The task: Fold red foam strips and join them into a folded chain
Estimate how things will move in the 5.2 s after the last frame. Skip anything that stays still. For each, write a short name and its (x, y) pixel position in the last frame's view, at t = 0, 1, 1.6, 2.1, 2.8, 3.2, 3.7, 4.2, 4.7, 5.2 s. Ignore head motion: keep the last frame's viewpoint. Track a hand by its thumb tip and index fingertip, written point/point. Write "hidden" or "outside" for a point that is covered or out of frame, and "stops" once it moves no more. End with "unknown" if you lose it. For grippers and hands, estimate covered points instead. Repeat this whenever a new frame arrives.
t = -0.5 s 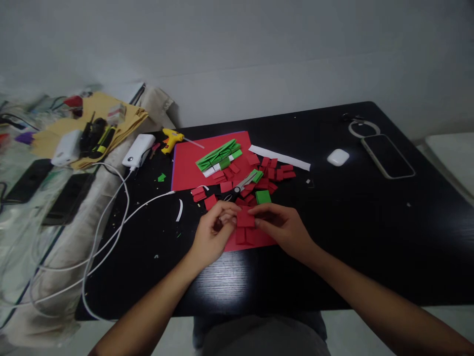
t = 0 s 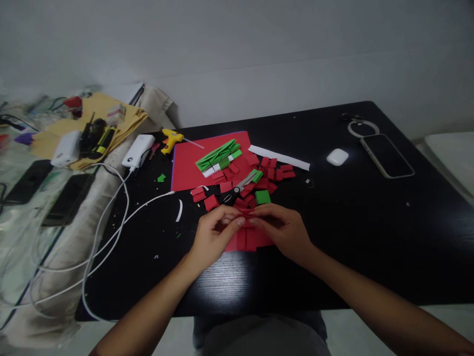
right hand: (250, 221)/(249, 216) (248, 226)/(248, 212) (248, 225)/(250, 208) (248, 225)/(249, 210) (249, 223)/(249, 216) (250, 222)/(250, 210) (249, 225)/(250, 210) (249, 223)/(248, 213) (252, 218)/(251, 218) (250, 237)/(248, 218)

